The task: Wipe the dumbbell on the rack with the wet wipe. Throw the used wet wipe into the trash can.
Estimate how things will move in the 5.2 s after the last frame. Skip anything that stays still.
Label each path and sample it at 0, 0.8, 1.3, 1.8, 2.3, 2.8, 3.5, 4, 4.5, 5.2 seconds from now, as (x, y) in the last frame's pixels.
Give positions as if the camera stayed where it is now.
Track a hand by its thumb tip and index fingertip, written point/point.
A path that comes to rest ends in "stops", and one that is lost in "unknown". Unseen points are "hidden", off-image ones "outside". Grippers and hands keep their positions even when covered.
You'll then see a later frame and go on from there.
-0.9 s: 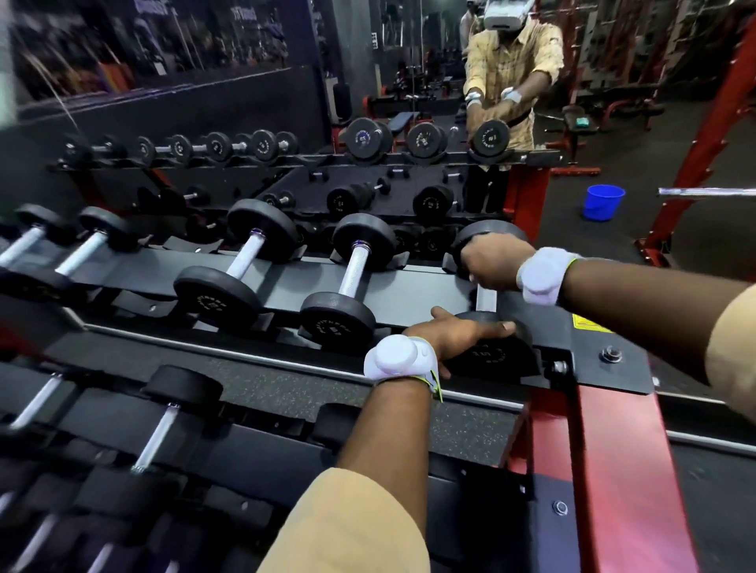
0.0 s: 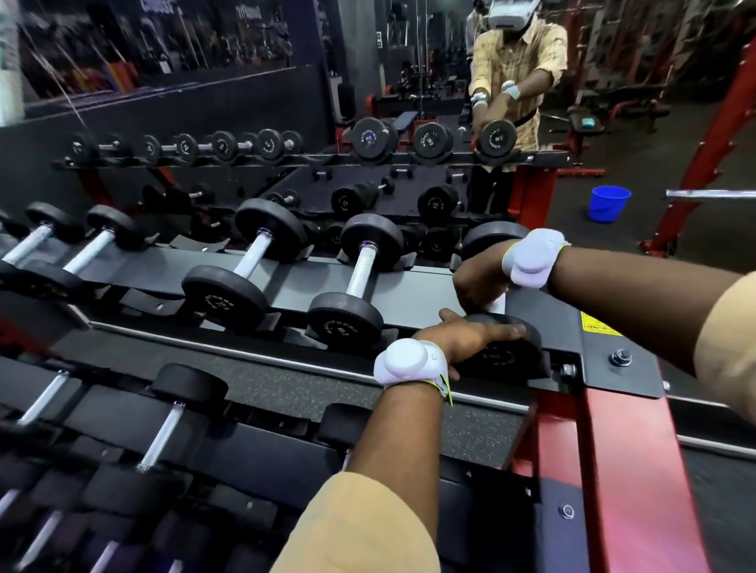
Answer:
crumpled white wet wipe: hidden hidden (507, 286) (531, 344) outside hidden hidden hidden hidden hidden
left hand: (526, 324)/(464, 319) (523, 323)/(463, 320) (524, 302)/(493, 291) (521, 337)/(509, 342) outside unknown
right hand: (491, 298)/(496, 298) (522, 323)/(512, 323) (519, 282)/(511, 282) (551, 328)/(543, 351) outside unknown

